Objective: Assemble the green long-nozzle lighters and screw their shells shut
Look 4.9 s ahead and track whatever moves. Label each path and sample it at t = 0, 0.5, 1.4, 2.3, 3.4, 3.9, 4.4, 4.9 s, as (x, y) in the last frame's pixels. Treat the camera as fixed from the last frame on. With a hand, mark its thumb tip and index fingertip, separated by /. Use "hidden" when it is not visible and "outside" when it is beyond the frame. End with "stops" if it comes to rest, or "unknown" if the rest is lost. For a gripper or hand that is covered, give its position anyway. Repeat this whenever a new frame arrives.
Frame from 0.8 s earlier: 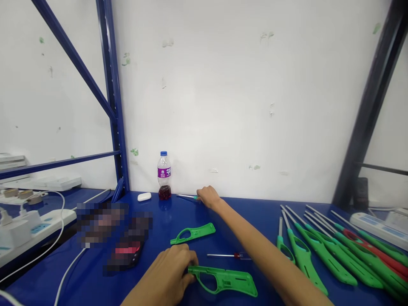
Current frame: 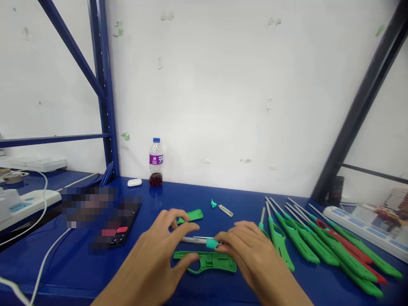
metal lighter nozzle with teal collar and wires: (204, 242) (186, 238) (181, 235) (166, 243) (163, 252) (165, 254) (163, 251) (168, 251)
left hand: (188, 246)/(197, 225) (200, 239)/(207, 231) (190, 238)/(205, 241) (165, 245)/(177, 242) (163, 251)/(174, 250) (164, 258)/(175, 252) (165, 252)/(175, 249) (176, 248)/(177, 251)
right hand: (221, 244)/(216, 243) (216, 246)/(209, 233) (221, 238)/(209, 239) (210, 270)/(214, 258) (213, 264)/(216, 268) stops

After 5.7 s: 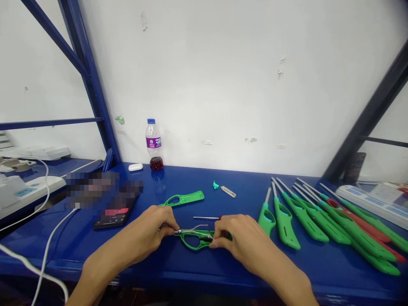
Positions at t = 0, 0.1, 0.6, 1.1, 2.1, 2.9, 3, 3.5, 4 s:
green lighter shell half: (201, 239) (200, 237) (201, 238) (204, 234) (206, 232) (207, 231) (207, 231) (202, 234) (208, 232)
left hand: (174, 226)/(178, 232) (174, 225)/(179, 232) (170, 227)/(176, 231) (171, 224)/(179, 233) (172, 223)/(180, 225) (175, 221)/(179, 228) (175, 222)/(179, 229) (179, 221)/(181, 229) (179, 214)/(184, 213)
right hand: (212, 241)/(217, 247) (212, 241)/(217, 247) (213, 240)/(217, 245) (217, 236)/(220, 239) (190, 237)/(180, 231) (190, 237)/(182, 230) (190, 238)/(182, 231) (188, 239)/(180, 226) (240, 199)/(233, 197)

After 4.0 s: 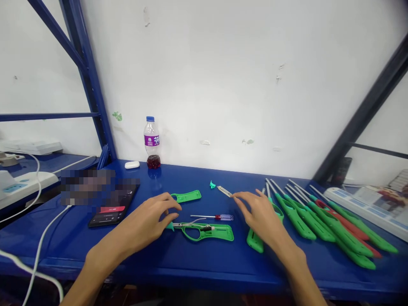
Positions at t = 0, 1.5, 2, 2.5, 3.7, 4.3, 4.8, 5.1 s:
small teal lighter trigger: (212, 185) (212, 185) (206, 185) (192, 204) (194, 228) (198, 228) (200, 228) (202, 228)
clear lighter gas tank: (225, 191) (221, 183) (212, 184) (211, 197) (234, 198) stops
left hand: (177, 213)/(182, 213) (177, 198)/(181, 191) (176, 200)/(182, 197) (190, 206)/(198, 202) (187, 221)/(190, 228) (190, 224)/(192, 229) (192, 225)/(194, 230) (193, 221)/(195, 229)
right hand: (237, 200)/(230, 198) (221, 187)/(221, 186) (207, 190)/(209, 186) (200, 209)/(198, 198) (208, 230)/(209, 234) (206, 225)/(206, 231) (207, 229)/(212, 229) (208, 227)/(206, 218)

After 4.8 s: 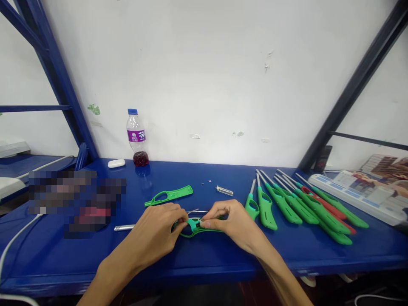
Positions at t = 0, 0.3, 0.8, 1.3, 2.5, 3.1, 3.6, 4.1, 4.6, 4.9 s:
left hand: (183, 221)/(186, 227) (184, 218)/(187, 225) (181, 214)/(187, 221) (181, 213)/(187, 220) (187, 221)/(188, 226) (187, 221)/(188, 226) (185, 223)/(187, 226) (179, 217)/(181, 225) stops
right hand: (199, 225)/(204, 225) (200, 223)/(198, 214) (200, 222)/(201, 226) (200, 220)/(200, 224) (204, 219)/(201, 227) (203, 220)/(203, 227) (201, 221)/(199, 226) stops

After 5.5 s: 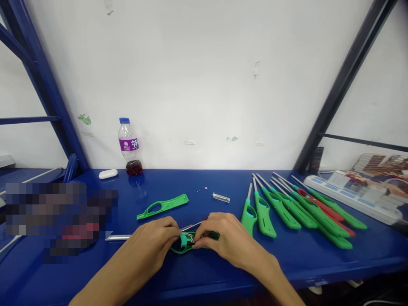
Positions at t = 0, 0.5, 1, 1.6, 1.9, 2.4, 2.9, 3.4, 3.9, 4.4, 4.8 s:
clear lighter gas tank: (221, 198) (221, 198) (221, 198) (221, 198) (221, 198) (221, 198) (219, 179) (215, 185) (209, 230) (219, 229) (213, 228)
tiny white lighter part: (206, 188) (206, 188) (206, 188) (206, 188) (206, 188) (206, 188) (206, 188) (205, 190) (189, 233) (188, 231) (181, 228)
left hand: (174, 232)/(182, 244) (178, 238)/(182, 247) (181, 239)/(183, 244) (184, 237)/(191, 232) (176, 219)/(183, 215) (168, 213)/(175, 209) (168, 213)/(176, 214) (173, 216)/(182, 217) (190, 229)/(201, 218) (186, 226)/(199, 226) (182, 222)/(186, 224)
right hand: (193, 245)/(194, 243) (194, 240)/(192, 246) (193, 238)/(192, 243) (209, 185)/(210, 182) (203, 190)/(203, 185) (207, 190)/(207, 187) (208, 188)/(208, 183) (204, 189)/(205, 186) (196, 222)/(199, 233) (196, 219)/(194, 230) (200, 224)/(190, 217)

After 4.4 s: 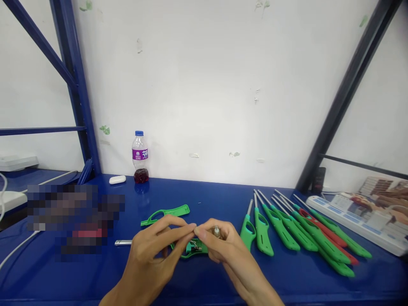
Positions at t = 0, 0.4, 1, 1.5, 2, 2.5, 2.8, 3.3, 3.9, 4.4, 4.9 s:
green lighter shell half: (194, 248) (194, 248) (194, 248) (194, 248) (194, 248) (194, 248) (194, 248) (194, 248) (194, 248) (204, 244) (204, 245)
clear lighter gas tank: (217, 231) (213, 231) (201, 231) (200, 232) (198, 233) (197, 233) (198, 233) (196, 237) (211, 218) (210, 231) (211, 226)
left hand: (189, 233)/(200, 233) (185, 229)/(189, 231) (184, 227)/(191, 231) (179, 224)/(188, 233) (181, 226)/(190, 233) (181, 226)/(191, 232) (182, 226)/(192, 233) (179, 229)/(189, 238) (188, 225)/(196, 218) (189, 233)/(192, 235) (190, 231)/(194, 239)
right hand: (198, 227)/(195, 238) (201, 232)/(193, 226) (197, 232)/(186, 240) (195, 233)/(188, 251) (193, 233)/(183, 241) (194, 233)/(184, 244) (195, 232)/(186, 248) (191, 238)/(198, 272) (211, 219)/(211, 235) (206, 230)/(198, 238) (206, 227)/(205, 233)

